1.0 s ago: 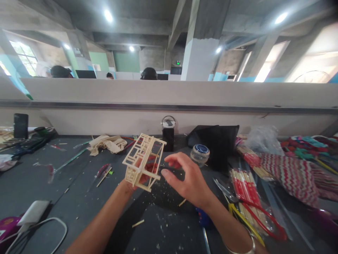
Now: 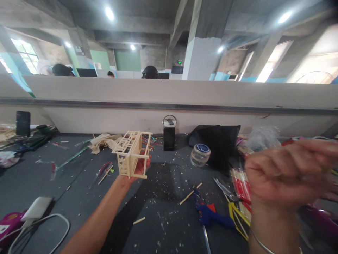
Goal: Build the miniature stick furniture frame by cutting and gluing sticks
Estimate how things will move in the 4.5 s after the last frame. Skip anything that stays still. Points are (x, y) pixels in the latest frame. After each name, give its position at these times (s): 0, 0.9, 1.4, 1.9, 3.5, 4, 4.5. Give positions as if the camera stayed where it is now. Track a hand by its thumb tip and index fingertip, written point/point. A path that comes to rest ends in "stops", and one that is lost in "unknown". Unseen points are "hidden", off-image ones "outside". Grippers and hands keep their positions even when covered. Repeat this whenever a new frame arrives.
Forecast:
miniature wooden stick bench: (132, 153) (144, 155) (129, 153) (150, 162) (115, 163) (128, 170) (129, 172)
red and yellow handled scissors: (233, 205) (233, 205) (233, 205) (233, 205) (233, 205) (243, 214) hidden
left hand: (139, 152)/(146, 151) (141, 153)/(147, 153) (129, 149)/(135, 150) (152, 159)/(161, 161) (114, 163)/(125, 155) (125, 166)/(132, 159) (125, 168)/(134, 165)
right hand: (296, 153)/(282, 161) (154, 179)/(154, 166) unknown

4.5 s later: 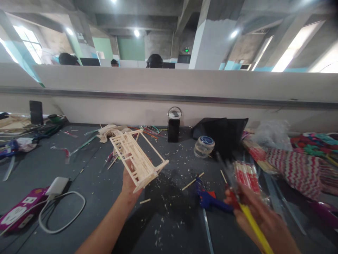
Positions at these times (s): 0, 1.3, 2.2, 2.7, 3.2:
red and yellow handled scissors: hidden (178, 199) (184, 202) (180, 200) (187, 205)

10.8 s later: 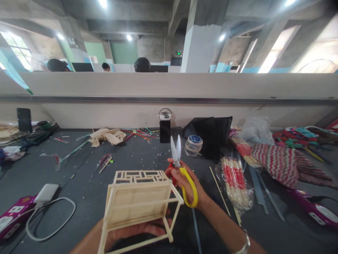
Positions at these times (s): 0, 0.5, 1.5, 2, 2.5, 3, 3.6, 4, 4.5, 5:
miniature wooden stick bench: (140, 208) (148, 220) (137, 186) (116, 176) (116, 176) (108, 178) (112, 177) (114, 174) (108, 174) (102, 184)
red and yellow handled scissors: (181, 174) (169, 175) (180, 170) (179, 207) (180, 207) (181, 207) (182, 209) (186, 205) (185, 205) (182, 207)
left hand: (151, 193)/(170, 199) (152, 205)/(169, 214) (138, 183)/(143, 170) (122, 176)/(124, 167) (121, 175)/(125, 163) (113, 174)/(105, 159) (116, 171)/(114, 160) (118, 171)/(121, 163) (113, 173)/(111, 162) (110, 182)/(104, 165)
right hand: (172, 171)/(169, 161) (163, 190)/(154, 176) (172, 170)/(168, 161) (175, 209)/(174, 194) (183, 208)/(176, 193) (179, 209)/(176, 195) (198, 214)/(177, 193) (196, 209)/(180, 197) (185, 207)/(178, 201) (183, 208)/(176, 198)

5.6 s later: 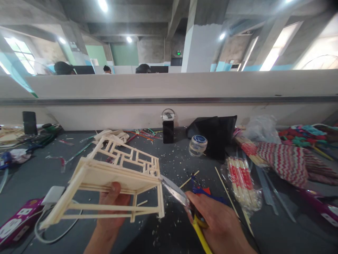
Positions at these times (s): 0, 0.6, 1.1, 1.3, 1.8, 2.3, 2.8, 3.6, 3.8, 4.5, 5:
miniature wooden stick bench: (111, 181) (115, 178) (120, 180) (118, 180) (123, 181) (125, 182) (125, 184) (114, 176) (123, 177) (144, 177) (151, 171)
red and yellow handled scissors: (191, 208) (192, 206) (190, 209) (190, 209) (192, 210) (193, 211) (192, 210) (198, 198) (183, 200) (172, 199) (172, 199)
left hand: (121, 180)/(108, 166) (120, 175)/(118, 164) (121, 177)/(122, 168) (121, 177)/(122, 169) (126, 176)/(127, 168) (128, 177)/(128, 169) (129, 178)/(129, 170) (118, 173)/(122, 163) (124, 174)/(130, 165) (143, 178)/(141, 168) (145, 186)/(144, 174)
right hand: (195, 211)/(185, 197) (199, 207)/(186, 197) (198, 211)/(183, 200) (199, 212)/(184, 200) (207, 220)/(187, 202) (208, 220)/(187, 201) (206, 218)/(187, 200) (194, 199)/(189, 188) (183, 199)/(176, 189) (175, 179)/(163, 175) (172, 167)/(172, 167)

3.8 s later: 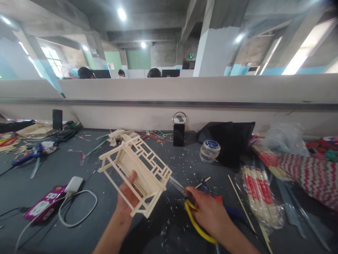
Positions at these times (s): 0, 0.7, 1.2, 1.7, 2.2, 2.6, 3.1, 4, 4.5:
miniature wooden stick bench: (136, 174) (156, 176) (163, 171) (169, 162) (173, 159) stops
red and yellow handled scissors: (193, 205) (181, 202) stops
left hand: (138, 171)/(143, 163) (156, 176)/(154, 167) (157, 185)/(156, 173) (157, 168)/(160, 158) (157, 158)/(159, 156) (157, 160)/(160, 157) (157, 158)/(161, 157) (160, 155)/(163, 153) (164, 155)/(166, 157)
right hand: (194, 204)/(186, 192) (188, 181)/(175, 176) (184, 169)/(184, 169) (184, 158)/(185, 155) (191, 158)/(191, 154) (165, 155)/(163, 157) (164, 154)/(163, 158) (174, 153)/(172, 156) (170, 155)/(170, 158)

